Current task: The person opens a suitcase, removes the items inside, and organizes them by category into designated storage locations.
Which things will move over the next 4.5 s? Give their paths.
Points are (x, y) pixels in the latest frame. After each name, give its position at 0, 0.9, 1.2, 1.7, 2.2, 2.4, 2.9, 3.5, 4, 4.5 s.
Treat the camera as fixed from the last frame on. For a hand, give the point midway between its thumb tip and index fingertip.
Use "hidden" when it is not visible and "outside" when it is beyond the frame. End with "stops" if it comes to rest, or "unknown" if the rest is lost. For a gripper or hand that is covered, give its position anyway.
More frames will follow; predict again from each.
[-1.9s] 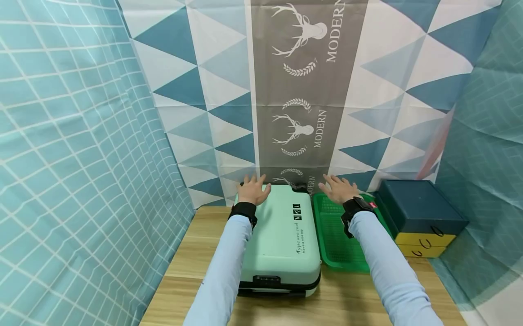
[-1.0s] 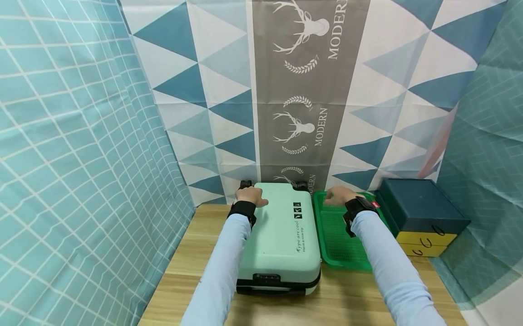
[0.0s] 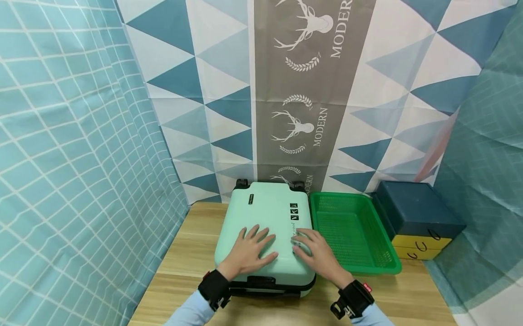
left hand: (271, 246) (270, 261) stops
right hand: (290, 246) (284, 259) (284, 256) (315, 265) (312, 266) (312, 266) (317, 272) (315, 283) (306, 295) (294, 299)

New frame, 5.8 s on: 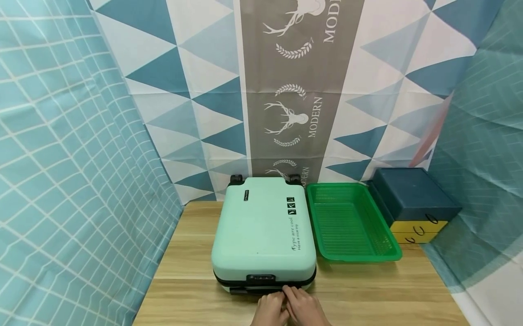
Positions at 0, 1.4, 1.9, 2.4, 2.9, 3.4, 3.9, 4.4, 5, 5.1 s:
left hand: (284, 312) (264, 306) (248, 305) (232, 304) (223, 301) (218, 303) (210, 303) (203, 298) (201, 284) (201, 283)
right hand: (279, 296) (272, 265) stops

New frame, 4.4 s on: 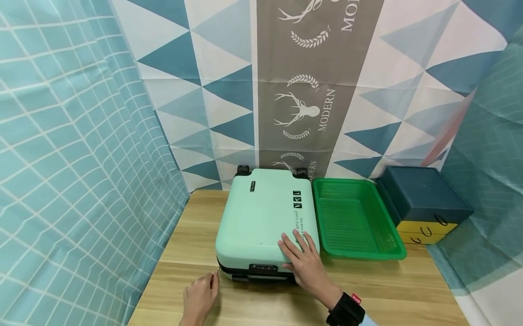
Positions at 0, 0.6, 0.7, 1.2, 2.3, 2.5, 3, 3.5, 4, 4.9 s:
mint green suitcase: (268, 223) (268, 223) (269, 223) (268, 223) (269, 224) (269, 223) (264, 228) (258, 229) (258, 229) (256, 225)
left hand: (207, 285) (205, 272) (205, 271) (206, 265) (208, 253) (208, 257) (208, 278) (212, 289) (213, 290) (230, 296)
right hand: (276, 255) (276, 255) (276, 255) (276, 255) (277, 257) (278, 257) (287, 249) (268, 251) (252, 265) (246, 264)

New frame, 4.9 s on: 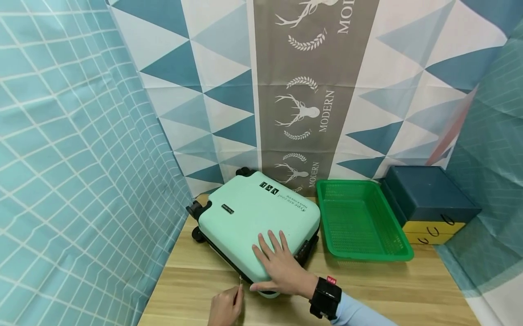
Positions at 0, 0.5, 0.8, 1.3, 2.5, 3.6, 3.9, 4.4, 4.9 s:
left hand: (234, 299) (241, 297) (252, 294) (271, 283) (262, 281) (242, 278) (237, 276) (229, 275) (211, 270)
right hand: (249, 267) (256, 262) (267, 258) (286, 244) (281, 244) stops

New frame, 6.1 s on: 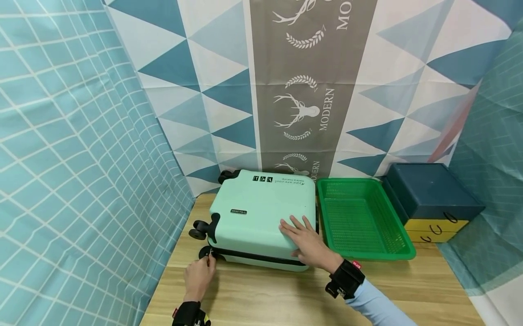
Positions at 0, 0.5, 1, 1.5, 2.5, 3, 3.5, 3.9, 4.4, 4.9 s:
left hand: (202, 267) (213, 284) (214, 279) (217, 281) (232, 287) (232, 289) (248, 296) (254, 298) (261, 301) (259, 300)
right hand: (281, 242) (292, 230) (284, 234) (286, 230) (280, 230) (270, 233) (278, 230) (281, 256) (257, 293) (257, 289)

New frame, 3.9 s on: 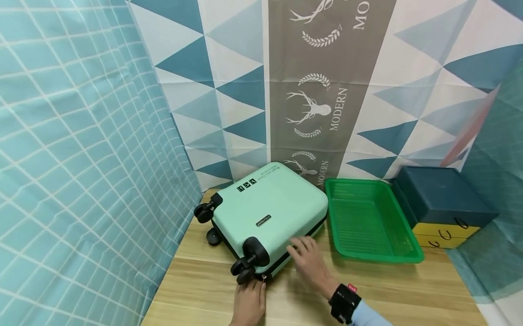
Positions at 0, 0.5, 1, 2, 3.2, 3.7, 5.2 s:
mint green suitcase: (268, 216) (269, 216) (270, 215) (271, 214) (264, 216) (254, 216) (268, 215)
left hand: (259, 291) (266, 294) (264, 293) (269, 249) (234, 242) (250, 244) (276, 242)
right hand: (288, 252) (263, 287) (263, 283) (268, 283) (270, 283) (290, 270) (305, 280)

